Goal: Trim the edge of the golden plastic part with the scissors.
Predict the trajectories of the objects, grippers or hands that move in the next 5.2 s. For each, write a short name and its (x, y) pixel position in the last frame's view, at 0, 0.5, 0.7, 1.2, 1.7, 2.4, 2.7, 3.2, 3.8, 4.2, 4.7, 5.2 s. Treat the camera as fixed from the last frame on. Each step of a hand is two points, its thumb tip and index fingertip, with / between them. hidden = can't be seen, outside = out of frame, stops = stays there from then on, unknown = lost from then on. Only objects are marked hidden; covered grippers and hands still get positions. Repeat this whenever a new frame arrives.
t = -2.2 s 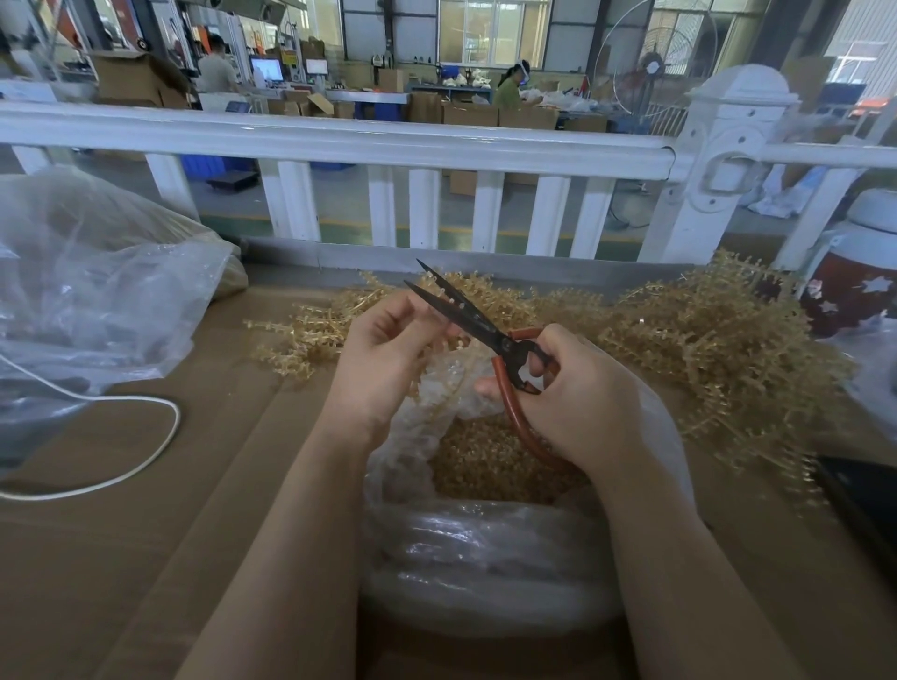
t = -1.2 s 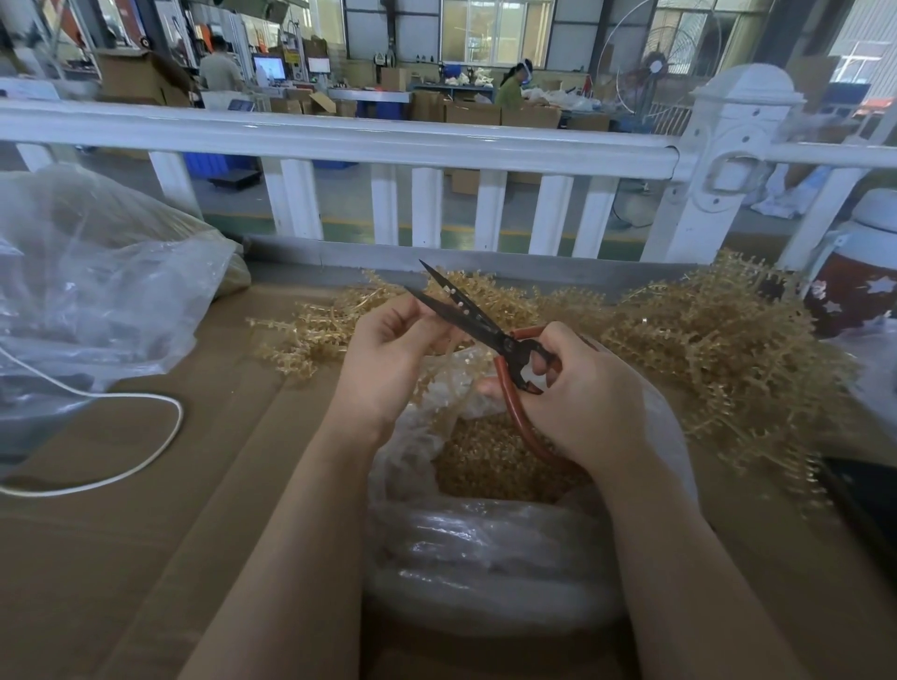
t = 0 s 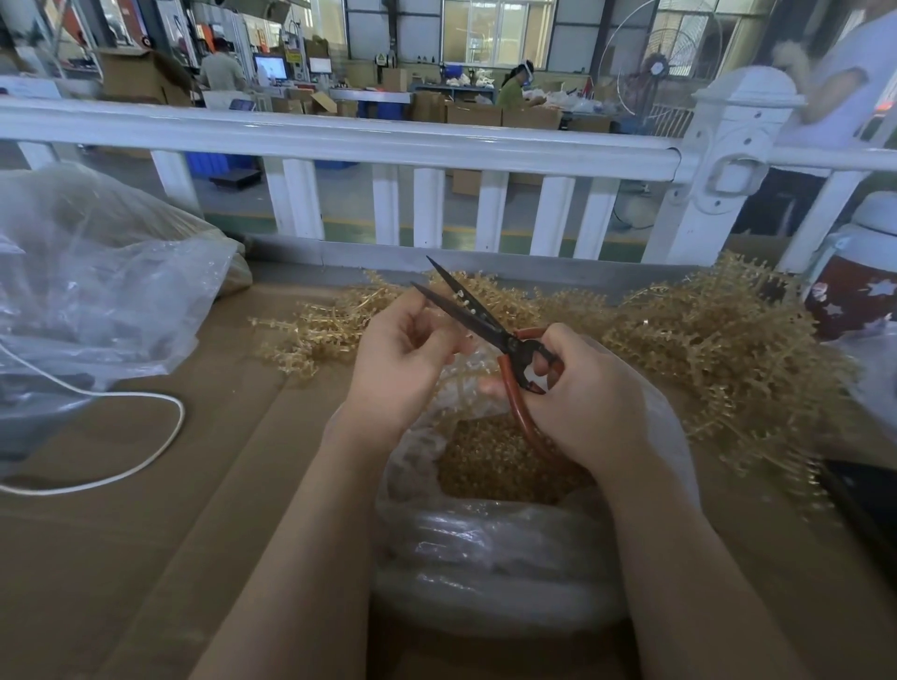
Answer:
red-handled scissors: (512, 345) (511, 344) (512, 342) (513, 341) (512, 340) (519, 336) (525, 329) (586, 305) (609, 300) (581, 302) (587, 300) (575, 299)
golden plastic sprig: (460, 356) (458, 356) (458, 356) (464, 358) (465, 359) (456, 364) (467, 364) (527, 328) (529, 314) (511, 319) (508, 327) (504, 330)
left hand: (449, 320)/(464, 310) (447, 311)/(465, 311) (457, 313)/(472, 318) (457, 311)/(480, 315) (459, 320)/(477, 325) (438, 309)/(459, 322) (456, 312)/(476, 321) (451, 291)/(430, 280) (510, 351)/(499, 354) (498, 332)/(475, 326) (495, 375)/(500, 361) (522, 381)/(520, 373)
right hand: (483, 384)/(539, 374) (476, 382)/(528, 360) (477, 380)/(531, 358) (482, 380)/(543, 373) (481, 382)/(537, 366) (478, 368)/(526, 368) (487, 364)/(498, 360) (540, 333)/(543, 338) (557, 317)/(554, 327) (534, 331)/(539, 338) (539, 329)/(539, 332) (528, 332)/(534, 336)

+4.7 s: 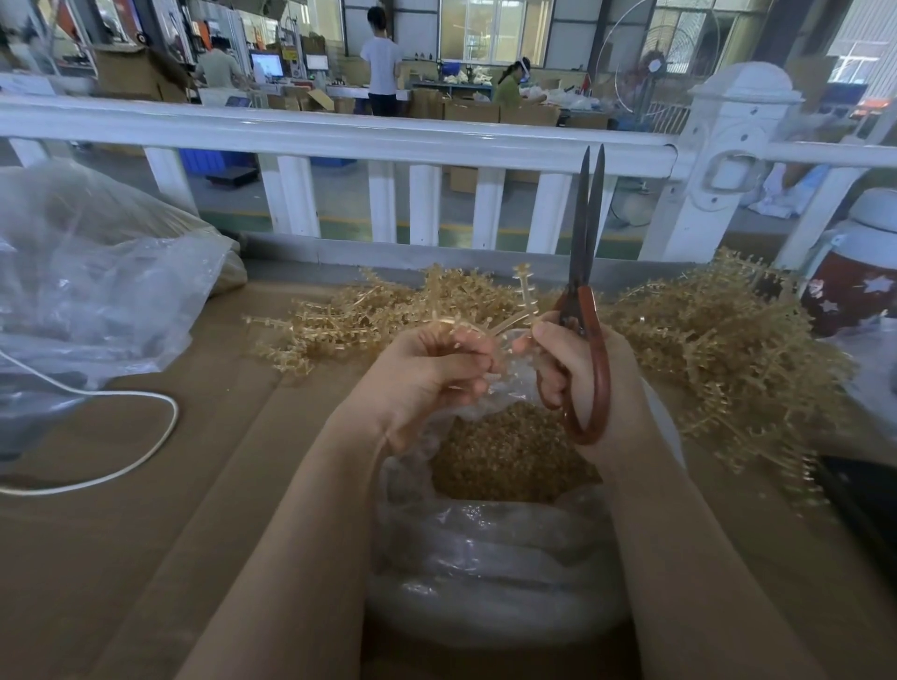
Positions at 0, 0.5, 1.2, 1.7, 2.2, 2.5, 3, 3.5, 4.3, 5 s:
red-handled scissors: (580, 297) (568, 297) (523, 321) (505, 342) stops
golden plastic sprig: (502, 325) (497, 328) (412, 291) (397, 288) (390, 289) (389, 289) (397, 288) (405, 297) stops
left hand: (489, 373)/(493, 359) (515, 379)/(514, 371) (451, 308)/(449, 306) (437, 306)/(432, 304) (435, 307)/(430, 301) (434, 306)/(429, 302) (435, 306)/(433, 301) (442, 321)/(446, 312) (441, 320)/(438, 316) (441, 319)/(427, 316)
right hand: (533, 327)/(533, 329) (522, 329)/(528, 334) (480, 349)/(505, 345) (470, 378)/(508, 360) (475, 376)/(519, 366) (472, 377)/(524, 369) (474, 373)/(524, 364) (482, 377)/(520, 356) (474, 376)/(522, 369) (474, 381)/(525, 374)

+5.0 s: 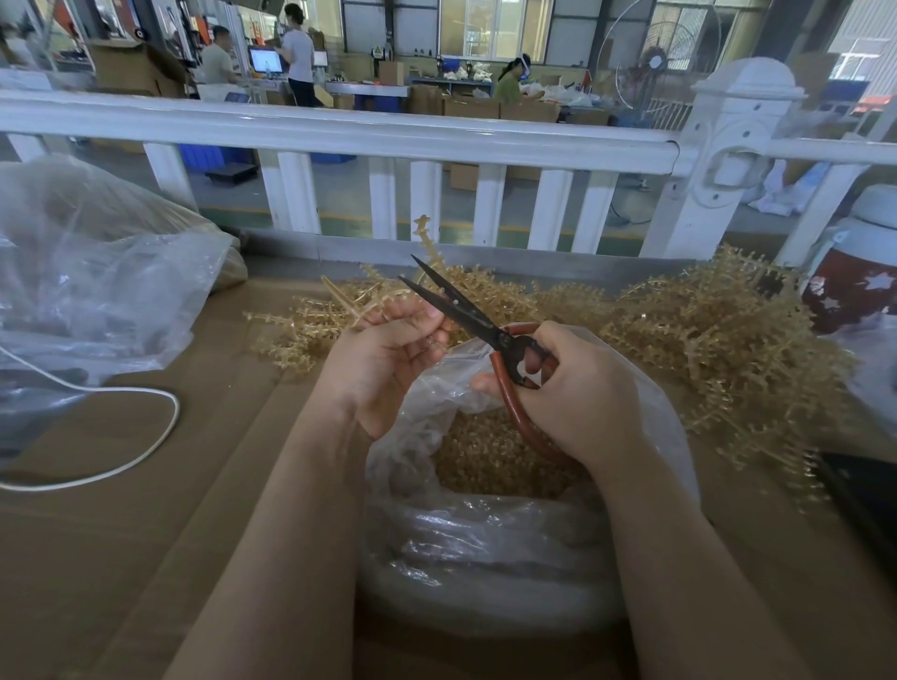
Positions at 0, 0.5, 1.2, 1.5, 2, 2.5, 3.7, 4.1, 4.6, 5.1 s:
red-handled scissors: (500, 339) (503, 338) (505, 339) (528, 320) (549, 302) (511, 328) (500, 336) (498, 336) (511, 328) (506, 332)
golden plastic sprig: (406, 297) (413, 299) (415, 298) (441, 308) (473, 328) (452, 299) (439, 299) (438, 300) stops
left hand: (442, 316)/(428, 313) (449, 324)/(439, 319) (451, 321)/(441, 316) (463, 335)/(458, 331) (488, 346)/(483, 340) (461, 315)/(458, 318) (456, 316)/(454, 321) (451, 315)/(451, 321) (460, 314)/(449, 308) (449, 303)/(442, 310)
right hand: (475, 378)/(526, 372) (474, 372)/(529, 364) (475, 373)/(536, 371) (492, 345)/(525, 356) (497, 343)/(524, 339) (475, 363)/(513, 348) (469, 371)/(525, 363) (470, 371)/(529, 369) (481, 362)/(532, 361) (475, 368)/(530, 356)

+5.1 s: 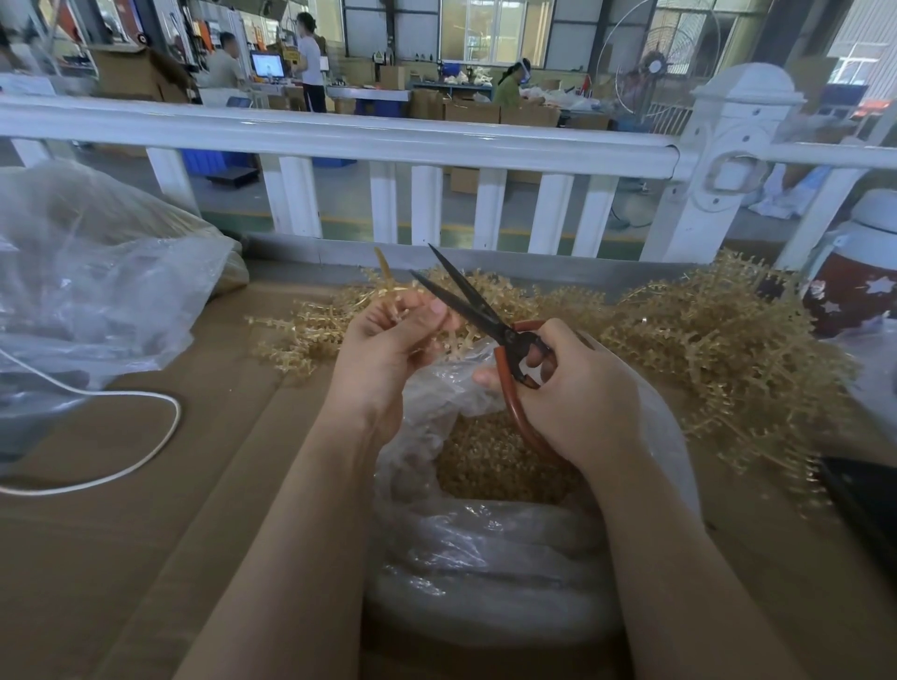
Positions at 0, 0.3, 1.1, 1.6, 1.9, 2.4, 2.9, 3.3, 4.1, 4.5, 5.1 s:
red-handled scissors: (507, 336) (505, 339) (503, 340) (503, 338) (505, 339) (508, 338) (508, 339) (506, 339) (522, 326) (548, 304) (607, 286)
golden plastic sprig: (433, 301) (428, 303) (434, 306) (442, 309) (445, 313) (449, 308) (447, 316) (447, 314) (438, 315) (471, 339) (531, 318)
left hand: (450, 308)/(443, 314) (452, 319)/(445, 324) (454, 319)/(457, 318) (454, 325)/(445, 321) (453, 328)/(446, 322) (447, 303)/(442, 310) (445, 314)/(446, 316) (448, 309)/(449, 321) (428, 298)/(434, 295) (460, 313)/(471, 327) (506, 377)/(501, 362)
right hand: (476, 372)/(531, 360) (474, 376)/(527, 360) (475, 370)/(527, 366) (474, 377)/(529, 367) (471, 373)/(535, 366) (476, 380)/(533, 370) (478, 372)/(535, 363) (475, 371)/(535, 367) (485, 351)/(514, 358) (491, 349)/(526, 343) (541, 319)/(571, 320)

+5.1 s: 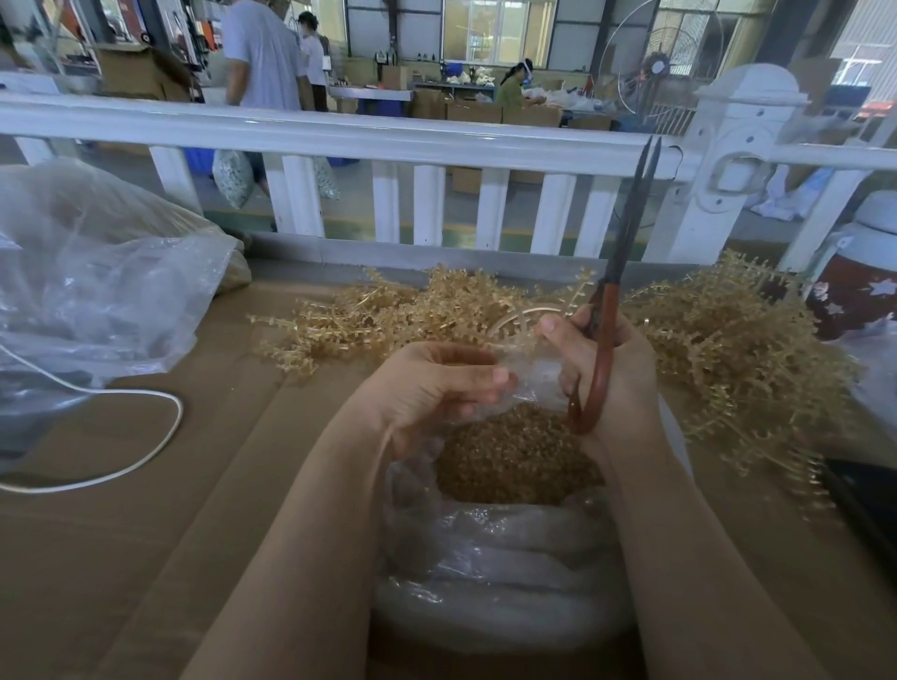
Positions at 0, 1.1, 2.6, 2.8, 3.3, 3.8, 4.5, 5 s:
red-handled scissors: (610, 287) (585, 296) (504, 345) (505, 346) (501, 344) (505, 344) stops
golden plastic sprig: (533, 320) (506, 320) (427, 288) (428, 287) (428, 287) (433, 289) stops
left hand: (507, 378)/(502, 363) (478, 320)/(475, 336) (449, 325)/(449, 304) (446, 326)/(449, 306) (444, 324)/(452, 302) (447, 322)/(455, 311) (455, 326)/(467, 314) (455, 327)/(455, 322)
right hand: (543, 320)/(573, 322) (527, 328)/(553, 329) (470, 381)/(512, 357) (473, 380)/(517, 358) (472, 381)/(533, 371) (476, 379)/(534, 369) (476, 378)/(539, 368) (475, 374)/(532, 365)

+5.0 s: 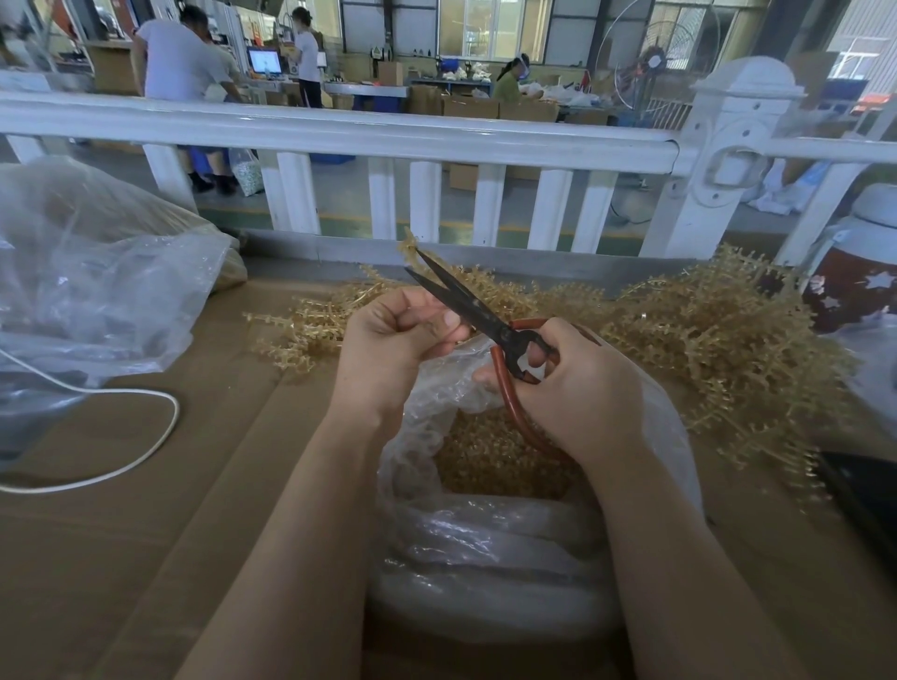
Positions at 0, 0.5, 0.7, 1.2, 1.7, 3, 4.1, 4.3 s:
red-handled scissors: (507, 336) (508, 337) (508, 337) (505, 339) (504, 339) (502, 340) (535, 309) (523, 320)
golden plastic sprig: (436, 285) (439, 287) (439, 286) (437, 283) (437, 284) (433, 293) (462, 305) (456, 291)
left hand: (454, 322)/(453, 317) (450, 330)/(451, 318) (452, 328)/(455, 316) (453, 327)/(454, 314) (456, 329)/(455, 324) (456, 335)/(454, 324) (472, 325)/(472, 327) (452, 312)/(464, 317)
right hand: (474, 369)/(531, 359) (475, 371)/(527, 356) (478, 369)/(528, 359) (478, 370)/(526, 363) (479, 368)/(521, 355) (475, 373)/(515, 358) (491, 339)/(519, 324) (483, 353)/(519, 341)

